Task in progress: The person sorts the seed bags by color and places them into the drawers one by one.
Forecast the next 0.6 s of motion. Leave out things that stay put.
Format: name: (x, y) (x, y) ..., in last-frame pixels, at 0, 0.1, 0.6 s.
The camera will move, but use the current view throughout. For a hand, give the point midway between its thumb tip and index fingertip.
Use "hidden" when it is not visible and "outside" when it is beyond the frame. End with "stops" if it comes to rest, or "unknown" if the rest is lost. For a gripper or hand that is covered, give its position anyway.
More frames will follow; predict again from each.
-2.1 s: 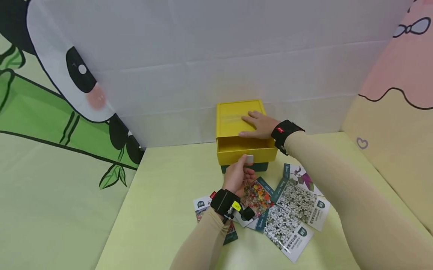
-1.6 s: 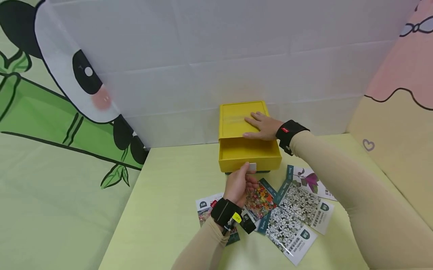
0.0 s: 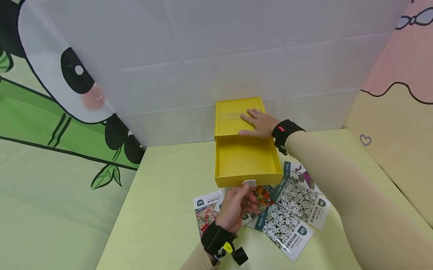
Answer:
left hand: (246, 187) (246, 188) (236, 198)

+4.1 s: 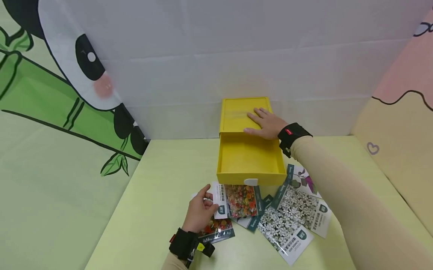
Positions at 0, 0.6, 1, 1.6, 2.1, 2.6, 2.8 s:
multicolored flower seed packet: (237, 201) (227, 198) (214, 188) (190, 171) (179, 160) (178, 151) (180, 150)
left hand: (209, 193) (199, 190) (185, 183) (161, 170) (147, 158) (144, 147) (144, 143)

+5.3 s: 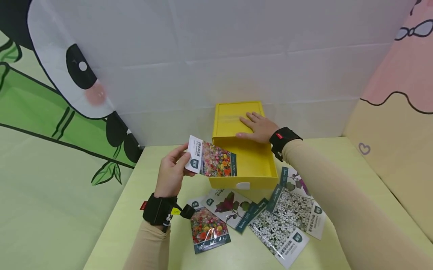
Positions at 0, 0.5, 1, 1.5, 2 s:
multicolored flower seed packet: (212, 158) (217, 161) (223, 161) (229, 162) (234, 163)
left hand: (184, 147) (187, 151) (193, 153) (198, 156) (203, 158)

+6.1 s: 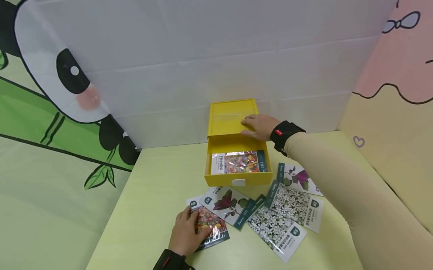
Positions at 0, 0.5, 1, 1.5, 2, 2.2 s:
multicolored flower seed packet: (208, 221) (205, 221) (195, 216) (197, 220) (209, 220) (214, 220)
purple flower seed packet: (227, 204) (225, 204) (215, 202) (221, 205) (237, 208) (240, 207)
left hand: (199, 217) (196, 218) (187, 213) (190, 217) (202, 218) (204, 215)

